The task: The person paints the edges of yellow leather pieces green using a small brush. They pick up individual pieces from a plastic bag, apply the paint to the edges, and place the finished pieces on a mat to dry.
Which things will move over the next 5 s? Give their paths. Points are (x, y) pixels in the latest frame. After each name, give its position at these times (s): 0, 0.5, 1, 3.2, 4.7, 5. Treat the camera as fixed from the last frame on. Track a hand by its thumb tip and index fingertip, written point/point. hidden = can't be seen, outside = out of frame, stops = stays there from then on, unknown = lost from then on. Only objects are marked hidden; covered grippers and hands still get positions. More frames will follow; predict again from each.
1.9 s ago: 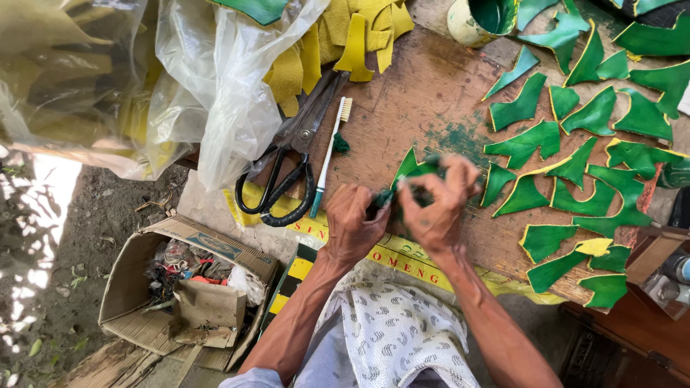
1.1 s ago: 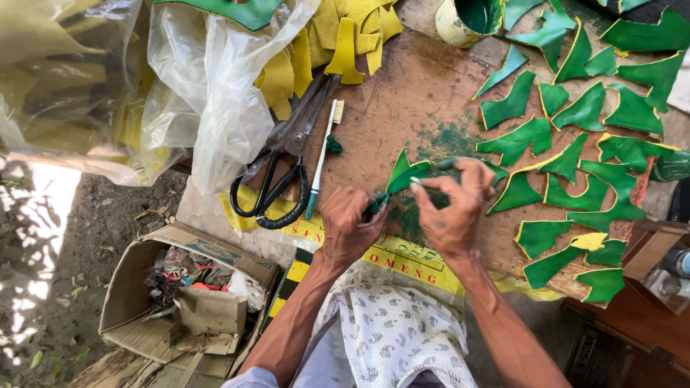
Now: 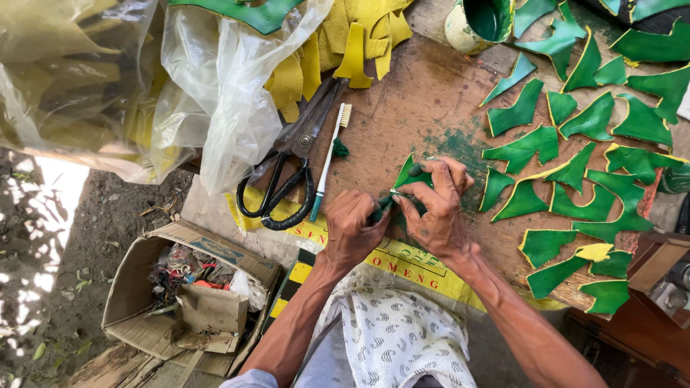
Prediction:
small green-stained paint dauber: (411, 202) (421, 188) (464, 141) (457, 152) (435, 170) (423, 181)
left hand: (388, 208)/(372, 214) (389, 206)/(372, 215) (386, 205)/(369, 214) outside (385, 212)/(392, 196) (384, 210)/(384, 199)
right hand: (398, 201)/(402, 192) (404, 182)/(411, 178) (438, 136)/(448, 133) (457, 155)/(463, 147) (430, 172)/(431, 166) (414, 182)/(417, 176)

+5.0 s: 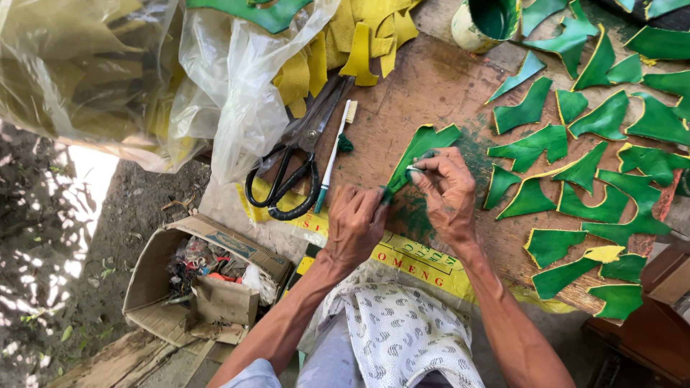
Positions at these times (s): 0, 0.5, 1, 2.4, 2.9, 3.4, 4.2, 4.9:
small green-stained paint dauber: (422, 175) (412, 196) (422, 176) (458, 144) (423, 194) (467, 144) (468, 144) (478, 128)
right hand: (412, 176)/(416, 170) (400, 193)/(405, 186) (405, 175)/(415, 173) (444, 138)/(457, 136) (411, 183)/(420, 178) (454, 135)/(465, 136) (442, 141)/(454, 139) (460, 126)/(472, 126)

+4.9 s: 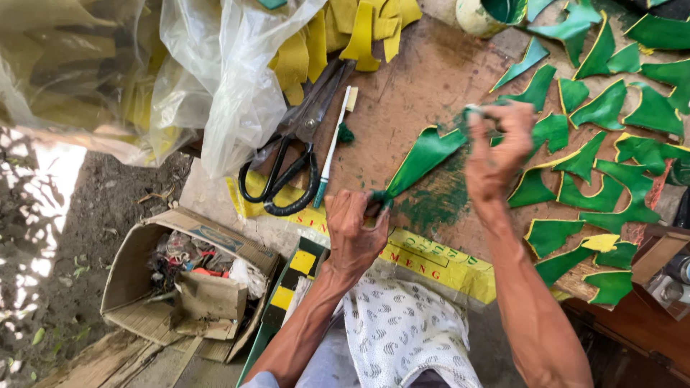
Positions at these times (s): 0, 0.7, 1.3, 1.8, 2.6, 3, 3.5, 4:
small green-stained paint dauber: (478, 121) (429, 195) (406, 197) (424, 176) (440, 196) (424, 203) (411, 204) (418, 205)
left hand: (385, 206)/(378, 197) (381, 208)/(379, 187) (384, 207)/(369, 179) (384, 207)/(367, 179) (388, 206)/(383, 185) (386, 205)/(385, 180) (384, 214)/(380, 194) (386, 212)/(384, 194)
right hand: (460, 118)/(471, 119) (415, 195)/(418, 183) (398, 189)/(404, 181) (402, 174)/(414, 174) (424, 192)/(433, 185) (410, 197)/(419, 192) (397, 198)/(405, 195) (404, 198)/(413, 193)

